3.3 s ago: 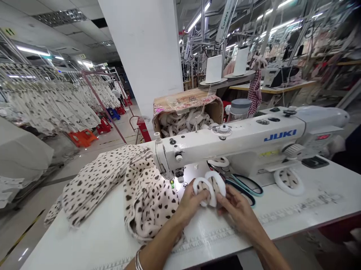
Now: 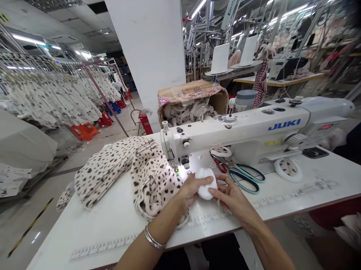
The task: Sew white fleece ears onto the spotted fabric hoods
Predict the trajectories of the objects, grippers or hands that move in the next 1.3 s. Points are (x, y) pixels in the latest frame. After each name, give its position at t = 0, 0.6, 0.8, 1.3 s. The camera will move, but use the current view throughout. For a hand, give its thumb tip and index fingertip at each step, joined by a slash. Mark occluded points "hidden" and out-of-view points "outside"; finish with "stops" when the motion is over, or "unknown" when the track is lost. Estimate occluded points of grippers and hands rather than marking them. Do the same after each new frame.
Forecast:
left hand: (215, 177)/(208, 174) (221, 181)/(222, 176) (220, 178)/(225, 176) (218, 177)/(220, 176)
right hand: (209, 187)/(211, 179) (213, 186)/(218, 175) (215, 187)/(217, 177) (241, 177)/(237, 167)

